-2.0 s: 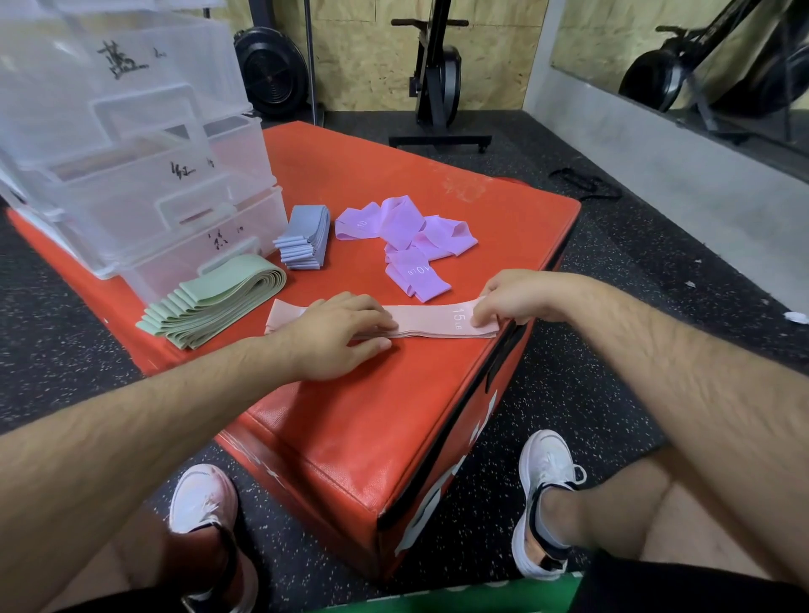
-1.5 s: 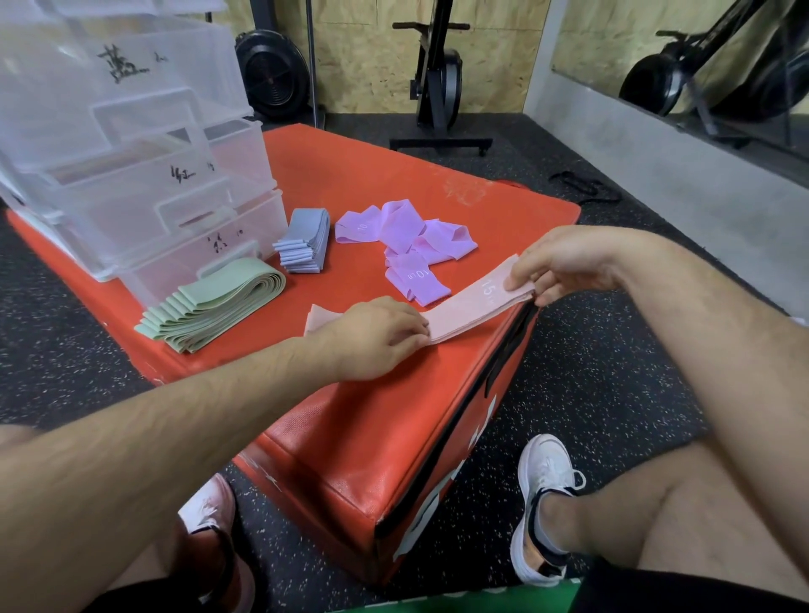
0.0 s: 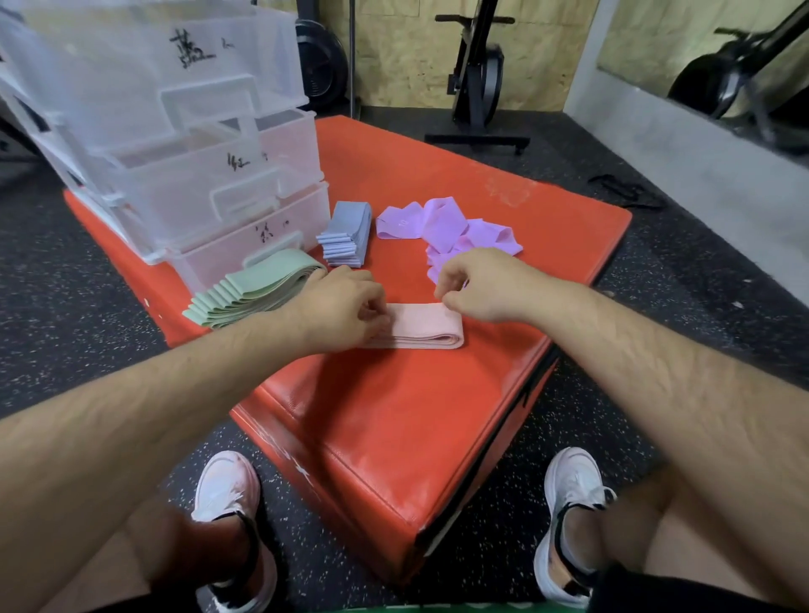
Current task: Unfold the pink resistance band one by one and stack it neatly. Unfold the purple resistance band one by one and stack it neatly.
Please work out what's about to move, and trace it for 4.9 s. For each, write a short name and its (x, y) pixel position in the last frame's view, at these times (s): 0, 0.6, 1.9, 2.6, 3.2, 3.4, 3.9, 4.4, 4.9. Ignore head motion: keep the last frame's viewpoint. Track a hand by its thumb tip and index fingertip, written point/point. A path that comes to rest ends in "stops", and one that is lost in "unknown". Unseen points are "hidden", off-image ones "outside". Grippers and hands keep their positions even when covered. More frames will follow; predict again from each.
stack of pink resistance bands: (407, 325) (397, 288) (405, 230) (401, 201) (408, 237) (399, 224) stops
purple resistance band: (440, 264) (440, 264) (468, 270) (462, 287) (462, 287) (462, 287) (470, 258) (456, 252) (421, 275)
left hand: (387, 317)/(381, 311) (409, 279)/(426, 236) (408, 203)/(401, 181) (397, 199)/(386, 157) (402, 233)/(406, 217) (432, 246)/(437, 224) (469, 293)/(461, 293) (462, 228)/(449, 244) (382, 258)/(395, 236)
right hand: (451, 295)/(438, 298) (437, 262)/(434, 237) (494, 220)/(505, 208) (410, 213)/(406, 187) (418, 222)/(408, 213) (447, 234)/(434, 218) (493, 291)/(478, 275) (464, 250)/(466, 246) (416, 248)/(388, 219)

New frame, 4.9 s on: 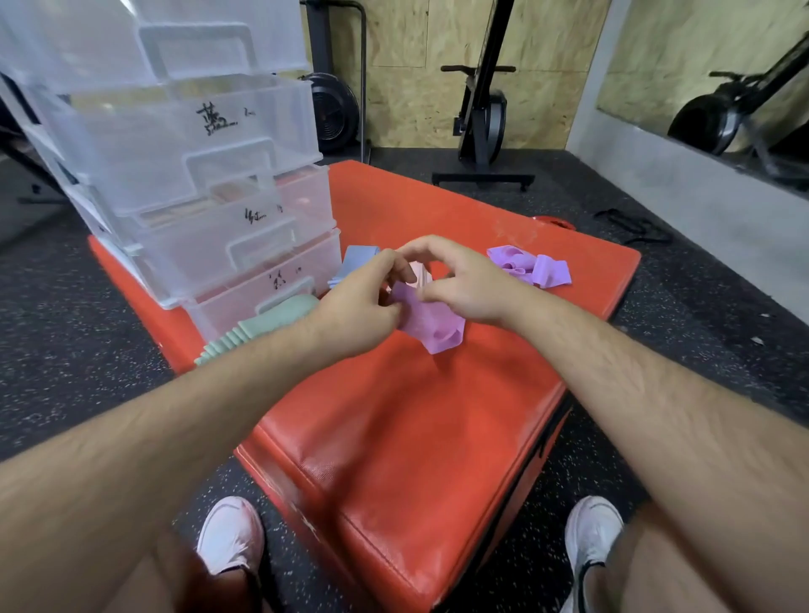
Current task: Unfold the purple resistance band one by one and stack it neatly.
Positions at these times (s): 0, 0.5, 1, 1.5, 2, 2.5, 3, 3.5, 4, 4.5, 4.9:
purple resistance band: (432, 321) (407, 312) (418, 308) (424, 304) (415, 309) (425, 312) (419, 312) (430, 359) (431, 367) (428, 366) (449, 357)
left hand: (394, 307)/(407, 285) (358, 289)/(372, 269) (340, 294)/(340, 278) (344, 303)/(343, 292) (339, 305)/(338, 293) (345, 304)/(344, 290) (311, 297)/(311, 282) (328, 346)/(332, 330) (326, 351)/(335, 337) (326, 356)/(330, 355) (395, 334)/(396, 337)
right hand: (428, 297)/(400, 269) (400, 315)/(406, 308) (493, 334)/(484, 323) (508, 332)/(506, 321) (493, 319)/(490, 329) (522, 316)/(518, 318) (508, 307)/(504, 312) (530, 363)/(516, 331) (536, 356)/(523, 341) (531, 364)/(523, 364) (558, 336)/(555, 341)

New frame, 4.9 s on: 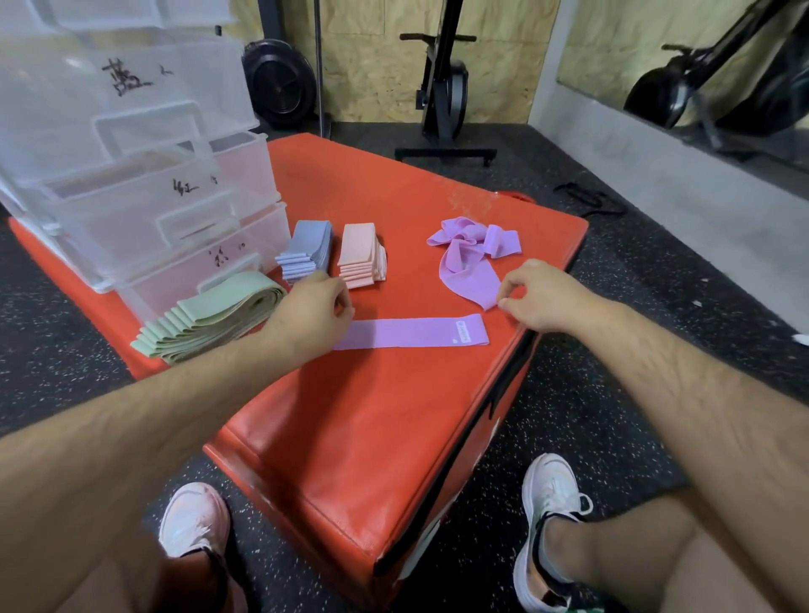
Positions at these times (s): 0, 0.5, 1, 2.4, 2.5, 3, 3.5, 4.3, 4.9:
purple resistance band: (468, 274) (468, 274) (477, 290) (428, 250) (418, 260) (404, 250) (383, 265) (380, 316) (377, 334)
left hand: (343, 309)/(344, 312) (435, 284)/(435, 282) (449, 286)/(453, 291) (402, 219)/(409, 194) (395, 221)/(402, 189) (343, 211)/(336, 181) (292, 233)/(288, 208) (272, 315)/(277, 307) (269, 329)/(280, 327)
right hand: (503, 304)/(501, 309) (496, 305)/(490, 308) (497, 321)/(504, 327) (418, 230)/(406, 201) (411, 237)/(402, 221) (440, 272)/(458, 266) (460, 287)/(486, 286) (475, 307)/(482, 287) (477, 327)/(469, 328)

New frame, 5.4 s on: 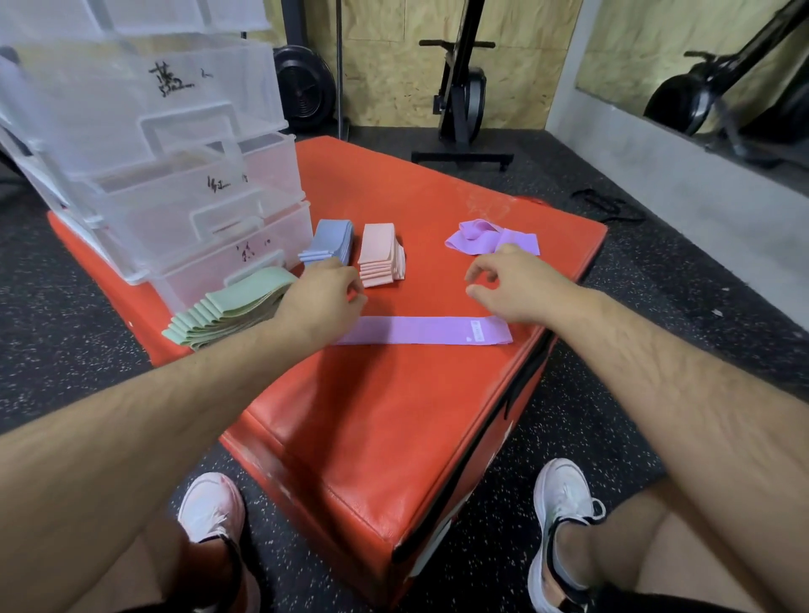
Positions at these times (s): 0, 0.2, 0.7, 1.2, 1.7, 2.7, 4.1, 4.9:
purple resistance band: (482, 235) (482, 235) (482, 235) (495, 229) (485, 205) (484, 234) (472, 245) (440, 254)
left hand: (358, 297)/(358, 297) (423, 273)/(421, 267) (469, 263)/(468, 249) (477, 235)/(476, 216) (476, 190)/(474, 179) (469, 180)/(465, 185) (456, 180)/(453, 180) (417, 175)/(409, 196)
right hand: (469, 289)/(468, 288) (481, 272)/(475, 270) (495, 273)/(490, 258) (512, 216)/(497, 213) (504, 168)/(503, 139) (497, 179)/(486, 174) (477, 169)/(497, 169) (431, 196)/(434, 199)

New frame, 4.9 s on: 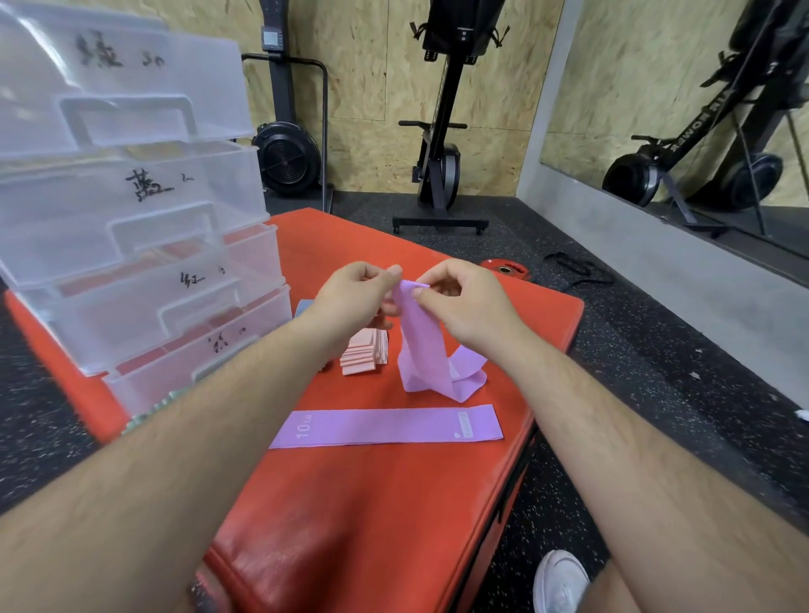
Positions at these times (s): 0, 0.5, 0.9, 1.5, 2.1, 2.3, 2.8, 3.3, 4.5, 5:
purple resistance band: (426, 344) (400, 359) (402, 358) (402, 355) (377, 330) (375, 339) (385, 384) (387, 414) (390, 424) (390, 424)
purple resistance band: (469, 368) (469, 368) (469, 368) (469, 368) (469, 368) (469, 368) (469, 368) (469, 368) (495, 355) (445, 373)
left hand: (402, 269)/(394, 288) (352, 318)/(365, 300) (346, 313)/(363, 294) (363, 290)/(367, 284) (287, 271)/(289, 273) (268, 295)/(268, 301) (279, 382)/(265, 379) (274, 419)/(280, 419) (453, 345)/(443, 355) (399, 351)/(409, 334)
right hand: (416, 289)/(419, 292) (385, 292)/(375, 285) (370, 328)/(363, 308) (371, 306)/(385, 292) (422, 361)/(438, 348) (447, 363)/(481, 367) (492, 389)/(479, 362) (487, 418)/(479, 416) (463, 374)/(450, 373) (431, 354)/(410, 323)

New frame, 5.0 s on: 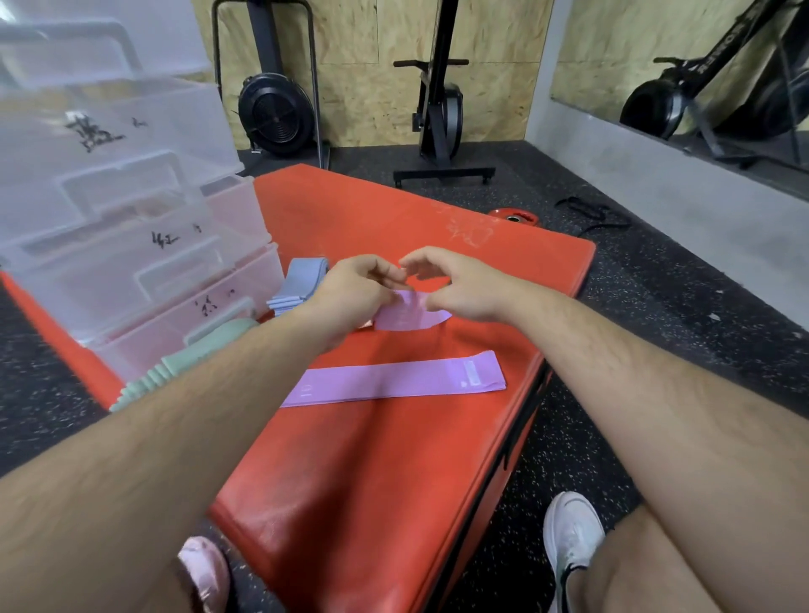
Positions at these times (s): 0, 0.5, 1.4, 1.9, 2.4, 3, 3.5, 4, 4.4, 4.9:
purple resistance band: (410, 311) (361, 315) (382, 385) (387, 389) (391, 387) (430, 377) (451, 380) (387, 386) (385, 383) (356, 376)
left hand: (393, 305)/(402, 285) (335, 292)/(328, 278) (271, 362)/(290, 363) (267, 389)/(286, 384) (383, 407)/(390, 385) (416, 400)/(425, 381) (402, 388)/(408, 383) (329, 396)/(328, 370) (327, 398)/(329, 390) (237, 353)/(236, 345)
right hand: (427, 306)/(404, 274) (378, 317)/(379, 304) (486, 368)/(486, 347) (482, 373)/(488, 356) (484, 376)/(493, 372) (524, 349)/(526, 348) (459, 342)/(471, 339) (338, 365)/(356, 371) (384, 360)/(343, 371) (278, 308)/(274, 319)

